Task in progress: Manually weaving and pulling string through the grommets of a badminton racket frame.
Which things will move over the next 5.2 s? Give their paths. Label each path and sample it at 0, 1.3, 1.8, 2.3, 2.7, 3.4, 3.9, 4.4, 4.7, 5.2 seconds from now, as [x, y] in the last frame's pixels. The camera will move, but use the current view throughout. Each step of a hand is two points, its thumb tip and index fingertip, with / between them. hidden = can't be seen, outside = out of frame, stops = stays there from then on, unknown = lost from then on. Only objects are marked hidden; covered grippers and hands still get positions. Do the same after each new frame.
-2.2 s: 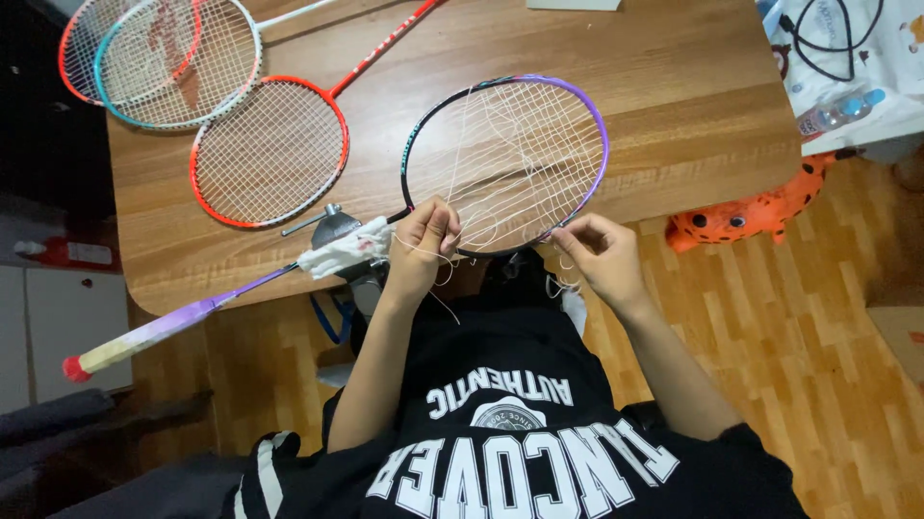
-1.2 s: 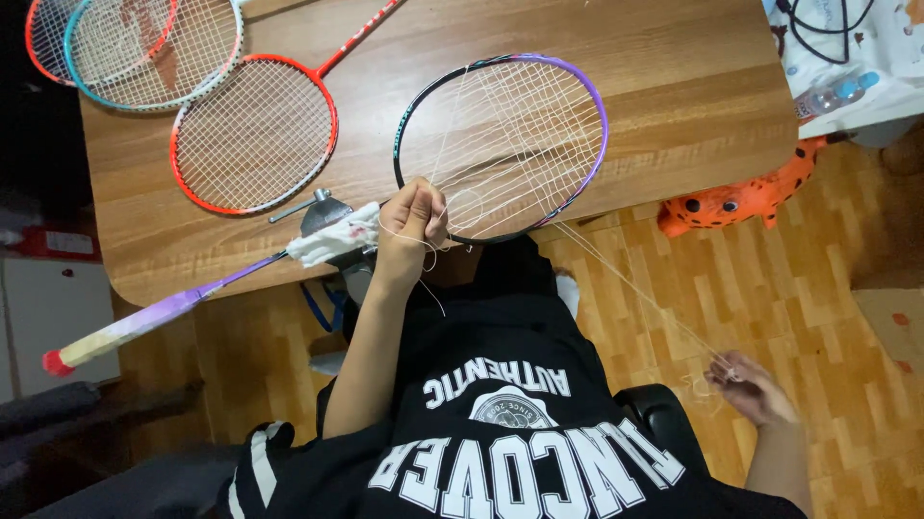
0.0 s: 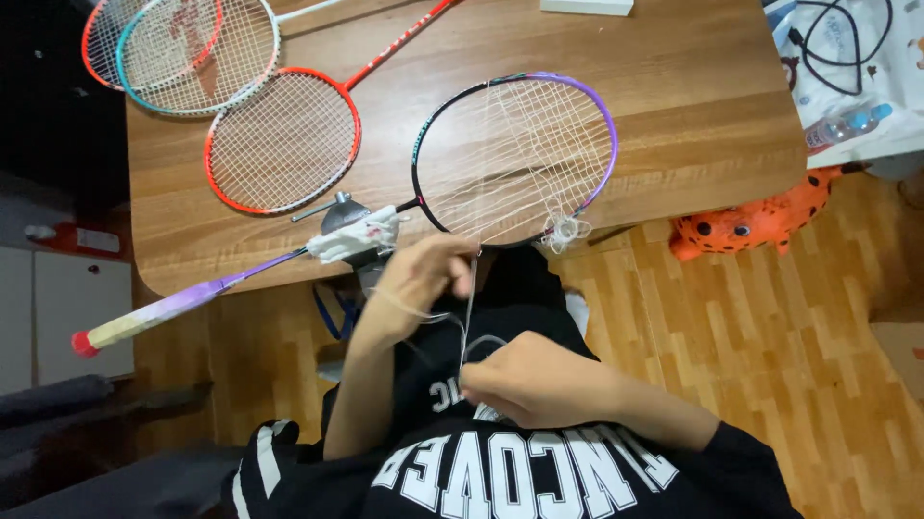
white racket string: [474, 281] [475, 251] [480, 250] [485, 270] [520, 280] [571, 256] [557, 262] [542, 247] [574, 246] [573, 252]
left hand: [446, 273]/[486, 236] [423, 222]/[438, 239] [441, 226]/[460, 237] [440, 258]/[465, 263] [486, 466]/[522, 466] [487, 272]/[486, 258] [479, 133]/[502, 135] [450, 135]/[474, 152] [452, 135]/[475, 151] [457, 145]/[479, 151]
right hand: [484, 391]/[469, 395] [824, 278]/[826, 263] [554, 286]/[557, 282] [663, 345]/[656, 344] [542, 286]/[560, 248] [662, 125]/[653, 134] [498, 181]/[478, 182] [571, 263]/[572, 255] [642, 244]/[630, 251] [602, 243]/[604, 246]

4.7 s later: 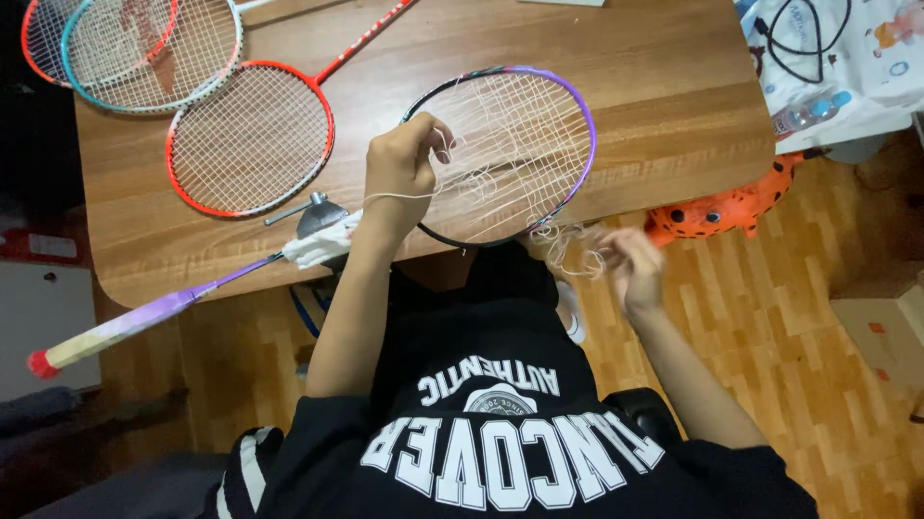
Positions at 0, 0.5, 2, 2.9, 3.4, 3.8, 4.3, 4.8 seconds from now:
white racket string: [556, 242] [555, 248] [526, 249] [497, 193] [554, 244] [568, 256] [480, 189] [514, 188]
left hand: [427, 134]/[452, 150] [433, 144]/[456, 150] [400, 168]/[421, 183] [412, 158]/[432, 179] [394, 165]/[419, 188] [404, 177]/[427, 199] [421, 202]/[434, 208] [401, 191]/[420, 188]
right hand: [622, 236]/[610, 242] [583, 236]/[584, 239] [428, 11]/[471, 50] [539, 237]/[537, 226] [644, 325]/[654, 325] [838, 422]/[870, 420] [504, 147]/[502, 113] [461, 72]/[453, 71]

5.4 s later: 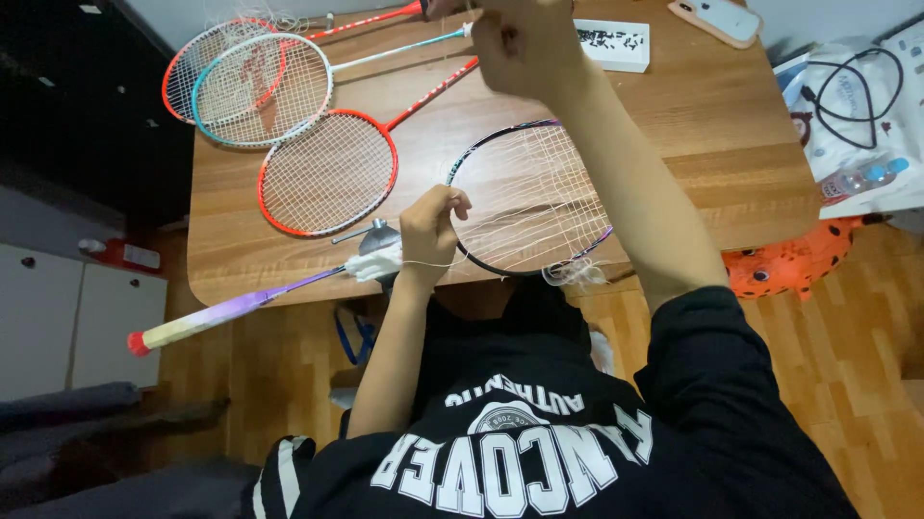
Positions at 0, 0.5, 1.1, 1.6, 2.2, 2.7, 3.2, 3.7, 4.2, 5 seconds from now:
white racket string: [563, 268] [478, 243] [468, 286] [483, 256] [559, 278] [562, 271] [576, 302] [569, 264] [488, 265] [456, 275]
left hand: [451, 210]/[465, 205] [496, 209]/[498, 173] [432, 364]/[458, 311] [480, 236]/[490, 226] [495, 172]/[502, 195] [492, 142]/[515, 179] [559, 238]/[554, 235] [553, 193]/[541, 192] [498, 147]/[508, 156] [454, 124]/[467, 134]
right hand: [493, 11]/[440, 13] [467, 353]/[470, 347] [494, 207]/[481, 156] [488, 150]/[513, 139] [506, 191]/[505, 206] [535, 290]/[562, 254] [573, 363]/[584, 361] [639, 299]/[628, 310] [591, 280]/[593, 293] [594, 339]/[593, 348]

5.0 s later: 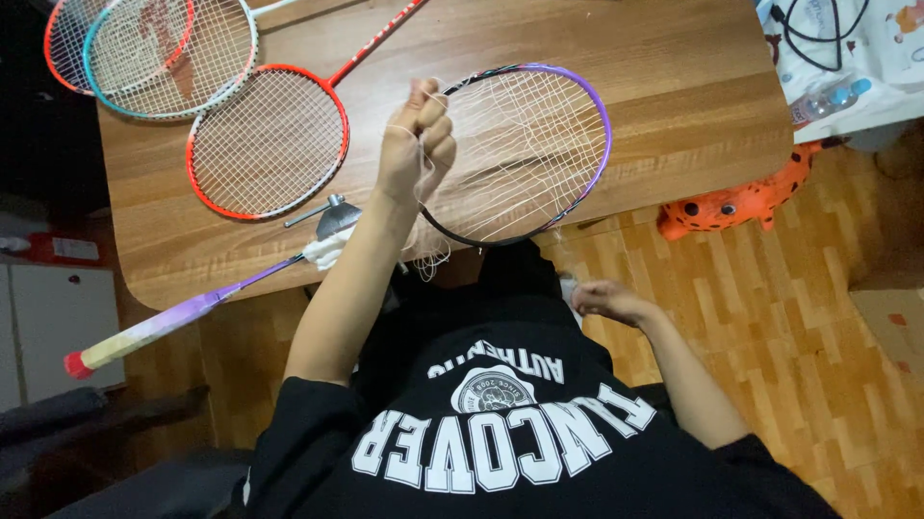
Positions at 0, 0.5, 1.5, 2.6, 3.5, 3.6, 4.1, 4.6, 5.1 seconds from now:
white racket string: [429, 248] [438, 220] [587, 224] [484, 326] [471, 311] [477, 308] [484, 345] [475, 264] [437, 273]
left hand: [409, 80]/[426, 91] [436, 87]/[450, 99] [513, 133]/[527, 152] [495, 298]/[500, 313] [462, 268]/[503, 256] [471, 252]/[489, 282] [473, 473]/[460, 463] [465, 242]/[487, 243] [430, 222]/[446, 251]
right hand: [574, 298]/[573, 306] [584, 223]/[578, 220] [655, 247]/[644, 211] [476, 436]/[492, 419] [474, 433]/[488, 434] [469, 428]/[486, 428] [510, 190]/[449, 221] [465, 306]/[485, 317] [543, 188]/[561, 177]

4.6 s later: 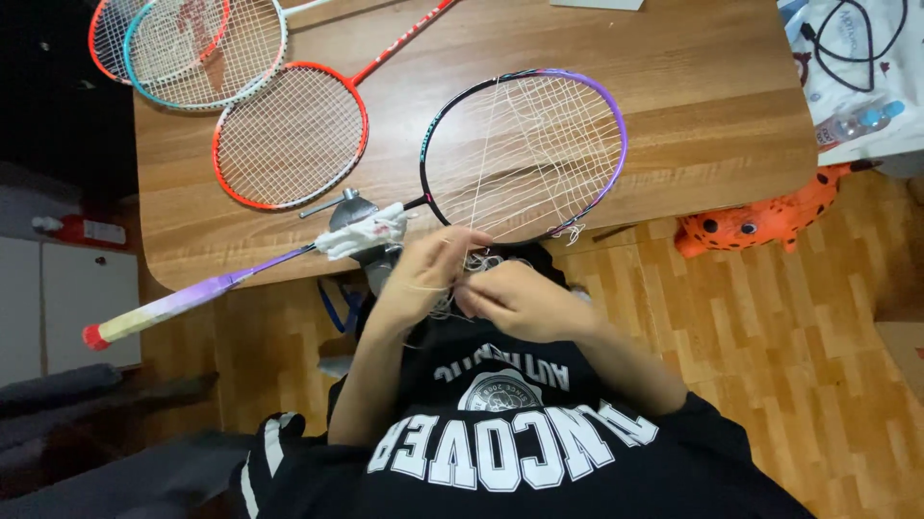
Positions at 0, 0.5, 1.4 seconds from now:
white racket string: [475, 261] [438, 269] [444, 262]
left hand: [466, 239]/[489, 241] [433, 218]/[448, 247] [429, 163]/[448, 185]
right hand: [462, 301]/[482, 313] [547, 189]/[566, 179] [553, 240]/[575, 229]

